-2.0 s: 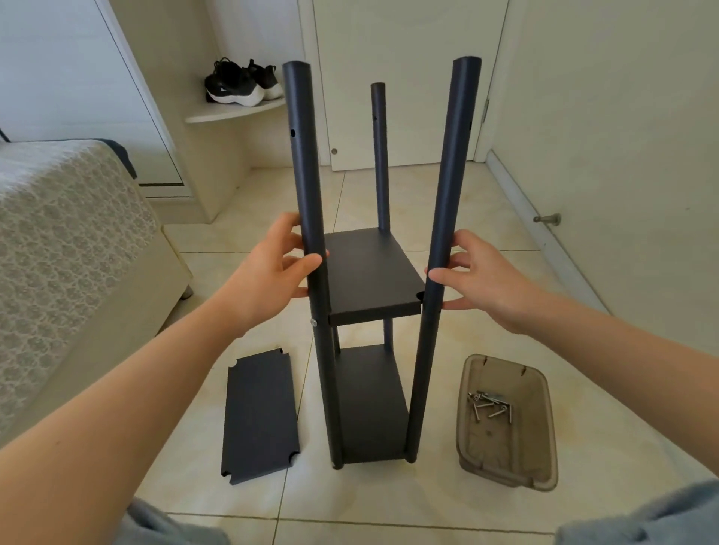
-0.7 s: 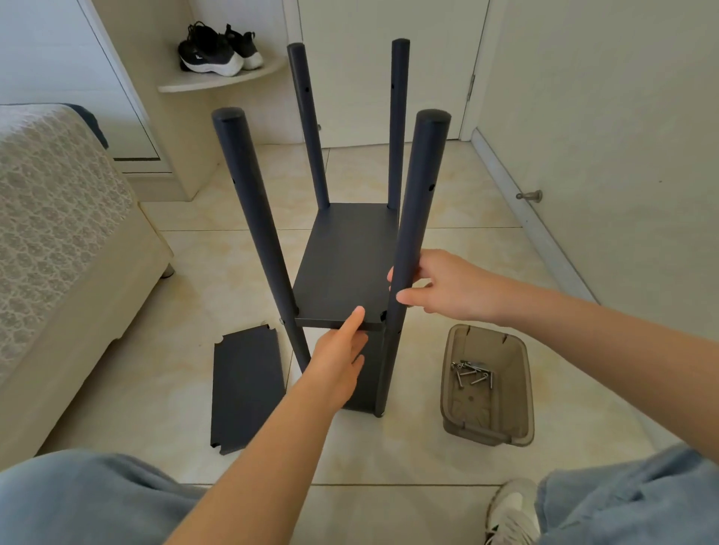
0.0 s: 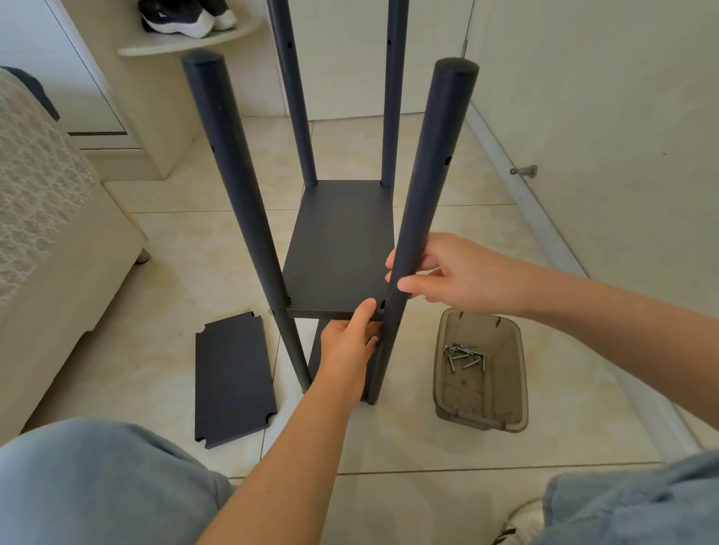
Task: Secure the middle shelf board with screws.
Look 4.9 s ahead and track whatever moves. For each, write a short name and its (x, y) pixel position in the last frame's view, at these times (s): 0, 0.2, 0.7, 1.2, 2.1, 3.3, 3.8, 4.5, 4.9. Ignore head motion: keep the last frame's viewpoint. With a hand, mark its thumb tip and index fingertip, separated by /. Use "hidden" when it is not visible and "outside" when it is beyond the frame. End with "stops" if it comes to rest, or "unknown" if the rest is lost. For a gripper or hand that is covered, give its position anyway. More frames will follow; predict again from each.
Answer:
black four-pole shelf rack: (340, 247) (346, 250) (351, 251) (353, 250) (358, 254) (357, 251) (352, 253) stops
long silver screw: hidden hidden hidden hidden hidden (452, 351) (430, 333) stops
left hand: (371, 302)/(377, 309) (382, 308)/(389, 316) (408, 323)/(397, 312) (406, 320)/(398, 311) (406, 324)/(407, 317) (410, 322)/(404, 312) (402, 322)/(398, 313) (397, 324)/(395, 316) (396, 324)/(397, 318)
right hand: (393, 277)/(384, 260) (400, 273)/(388, 241) (406, 272)/(401, 254) (425, 281)/(427, 271) (459, 380)/(452, 364) (460, 348)/(458, 347) (434, 345)/(442, 340) stops

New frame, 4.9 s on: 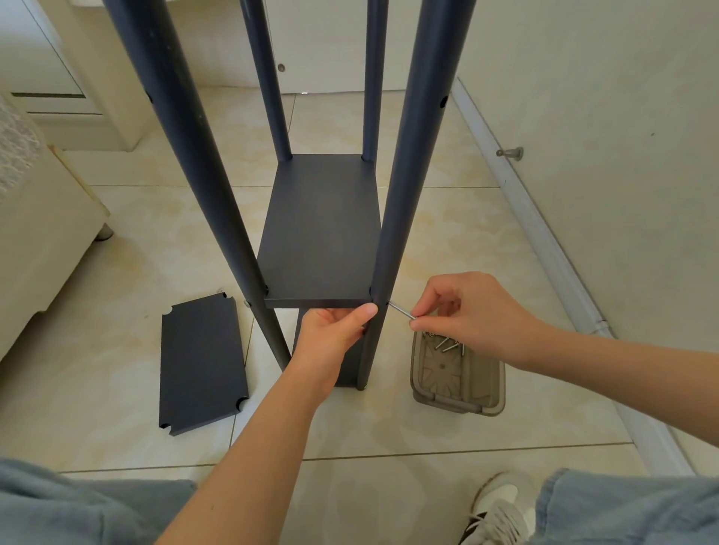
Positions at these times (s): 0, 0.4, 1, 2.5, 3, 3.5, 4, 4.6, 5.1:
long silver screw: (402, 311) (401, 313) (400, 309) (384, 304) (385, 303) (382, 309) (385, 305) (388, 306) hidden
left hand: (371, 304)/(372, 297) (371, 304)/(373, 299) (374, 304)/(372, 298) (363, 286)/(378, 301) (363, 284)/(368, 290) (363, 288)/(364, 293) (364, 290)/(359, 289) (368, 290)/(368, 294) (372, 287)/(364, 290)
right hand: (407, 321)/(414, 320) (407, 326)/(414, 322) (403, 317)/(405, 309) (383, 310)/(397, 278) (382, 308)/(396, 287) (378, 312)/(384, 277) (383, 308)/(391, 281) (386, 310)/(396, 285) (384, 308)/(404, 294)

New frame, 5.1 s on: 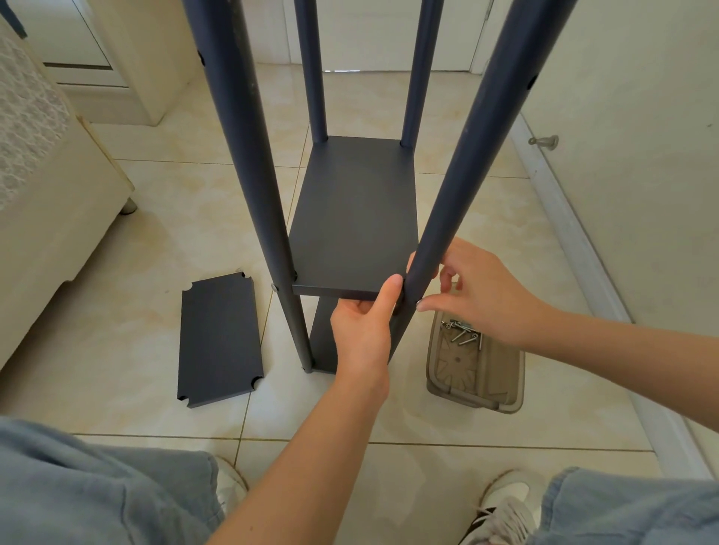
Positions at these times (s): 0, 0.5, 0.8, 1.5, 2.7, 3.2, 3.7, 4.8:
black four-pole shelf rack: (356, 211) (352, 213) (349, 214) (347, 211) (342, 208) (348, 211) (373, 191) (372, 187)
left hand: (395, 274)/(386, 278) (387, 275)/(378, 281) (365, 294)/(367, 302) (411, 302)/(397, 278) (400, 294)/(384, 266) (400, 290)/(384, 269) (408, 263)/(395, 245) (417, 262)/(401, 253)
right hand: (407, 297)/(430, 284) (400, 305)/(383, 248) (402, 307)/(388, 266) (412, 293)/(390, 238) (400, 272)/(393, 267) (465, 328)/(463, 338) (454, 330)/(454, 321) (455, 319)/(453, 317)

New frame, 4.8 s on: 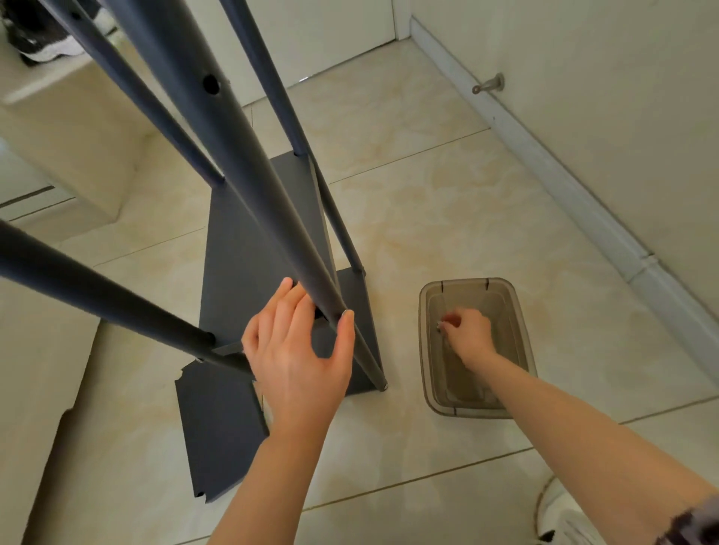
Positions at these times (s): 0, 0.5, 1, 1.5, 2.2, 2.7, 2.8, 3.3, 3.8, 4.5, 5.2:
black four-pole shelf rack: (264, 247) (259, 248) (173, 266) (114, 346) (147, 393) (153, 394) (152, 395) (146, 397) (153, 390) stops
small silver nut: (440, 326) hidden hidden hidden (197, 410) (197, 409) (196, 409) (195, 411) hidden hidden hidden
left hand: (344, 310)/(330, 301) (347, 298)/(324, 289) (264, 297)/(247, 280) (160, 377)/(136, 348) (179, 444)/(163, 418) (182, 450)/(182, 433) (185, 450)/(183, 441) (177, 449)/(145, 460) (171, 447)/(182, 403) (175, 448)/(170, 399) (175, 452)/(173, 404)
right hand: (446, 321)/(445, 318) (350, 290)/(346, 299) (271, 286)/(275, 298) (196, 336)/(200, 334) (193, 401)/(193, 400) (195, 413)/(192, 412) (193, 413)/(192, 411) (191, 414)/(191, 409) (201, 411)/(204, 415) (188, 434)/(183, 441) (190, 437)/(189, 446)

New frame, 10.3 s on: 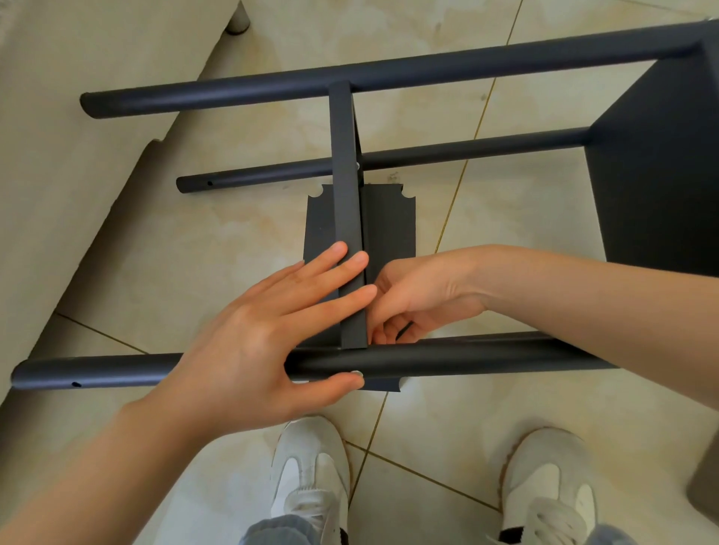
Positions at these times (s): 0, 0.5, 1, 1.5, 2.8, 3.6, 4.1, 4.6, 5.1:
black four-pole shelf rack: (349, 225) (349, 223) (349, 223) (348, 224) (348, 235) (354, 247) (358, 247) (405, 205) hidden
long silver screw: (357, 373) (357, 373) (357, 372) (356, 372) (359, 379) (370, 400) (370, 400) (454, 314) hidden
left hand: (362, 373)/(371, 283) (362, 371)/(371, 282) (361, 370)/(370, 284) (362, 373)/(369, 284) (363, 374)/(372, 283) (312, 405)/(310, 396) (291, 358)/(280, 342) (272, 246)/(209, 219) unknown
right hand: (361, 338)/(360, 347) (362, 335)/(365, 351) (363, 337)/(361, 345) (359, 339)/(368, 350) (369, 332)/(366, 348) (420, 362)/(400, 331) (445, 354)/(421, 323) (557, 306)/(496, 259) outside

